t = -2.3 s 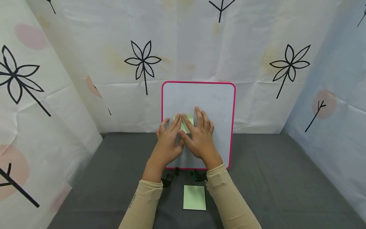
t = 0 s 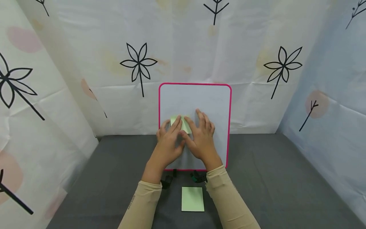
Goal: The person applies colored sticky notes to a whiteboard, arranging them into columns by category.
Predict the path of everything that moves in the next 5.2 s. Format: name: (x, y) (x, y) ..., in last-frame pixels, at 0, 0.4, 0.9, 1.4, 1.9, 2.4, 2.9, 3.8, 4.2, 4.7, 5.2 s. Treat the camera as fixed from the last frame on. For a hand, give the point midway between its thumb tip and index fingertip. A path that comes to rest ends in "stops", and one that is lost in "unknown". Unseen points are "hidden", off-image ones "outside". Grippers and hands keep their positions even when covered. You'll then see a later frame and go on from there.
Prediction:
left hand: (182, 131) (178, 130) (175, 131) (175, 133) (178, 137) (182, 144) (190, 158) (187, 186) (188, 193) (187, 200) (188, 205)
right hand: (182, 124) (183, 124) (185, 123) (186, 124) (193, 126) (202, 136) (206, 150) (198, 187) (198, 192) (199, 200) (199, 204)

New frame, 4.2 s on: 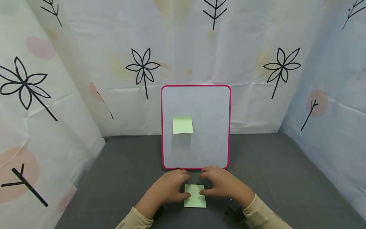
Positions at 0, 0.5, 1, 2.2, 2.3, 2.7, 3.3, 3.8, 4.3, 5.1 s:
left hand: (189, 189) (189, 197) (190, 201) (189, 202) (189, 202) (188, 203) (188, 203) (188, 202) (189, 198) (192, 191)
right hand: (199, 189) (200, 197) (200, 200) (200, 202) (200, 202) (200, 202) (201, 202) (200, 202) (199, 199) (202, 193)

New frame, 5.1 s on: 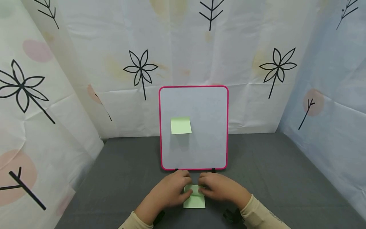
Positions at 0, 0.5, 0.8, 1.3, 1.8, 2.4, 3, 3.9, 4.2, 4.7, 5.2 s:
light green sticky note: (194, 191) (199, 190) (198, 187) (196, 186) (196, 186) (196, 185) (196, 183) (197, 182) (197, 181) (199, 179) (203, 167)
left hand: (190, 191) (195, 196) (195, 204) (194, 209) stops
right hand: (200, 193) (201, 190) (201, 190) (201, 190) (201, 189) (201, 186) (202, 184) (203, 181) (204, 180) (206, 178) (212, 170)

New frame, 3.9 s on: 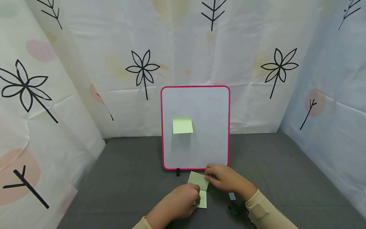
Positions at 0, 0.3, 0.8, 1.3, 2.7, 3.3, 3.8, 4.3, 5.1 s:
light green sticky note: (198, 181) (199, 180) (200, 178) (205, 167) (188, 145) (182, 140) (184, 140) (184, 142) (184, 144)
left hand: (196, 208) (195, 208) (195, 207) (196, 208) (186, 187) (169, 162) (174, 154) (176, 147) (179, 149)
right hand: (205, 181) (205, 180) (207, 177) (213, 169) (198, 153) (191, 147) (192, 146) (190, 149) (189, 152)

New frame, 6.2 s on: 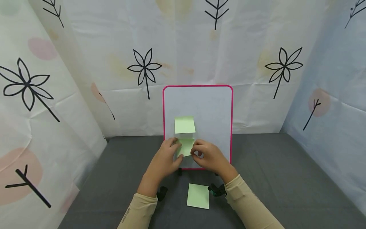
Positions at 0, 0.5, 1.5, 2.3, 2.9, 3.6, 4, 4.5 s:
right hand: (192, 157) (194, 156) (185, 151) (187, 156) (189, 157) (195, 155) (200, 153) (200, 152)

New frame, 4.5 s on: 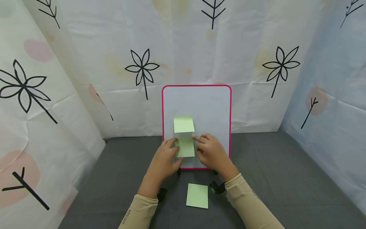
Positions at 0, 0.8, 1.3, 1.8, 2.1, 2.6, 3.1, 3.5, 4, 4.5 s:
right hand: (199, 151) (189, 159) (190, 159) (198, 155) (201, 152) (198, 154) (200, 153) (202, 151) stops

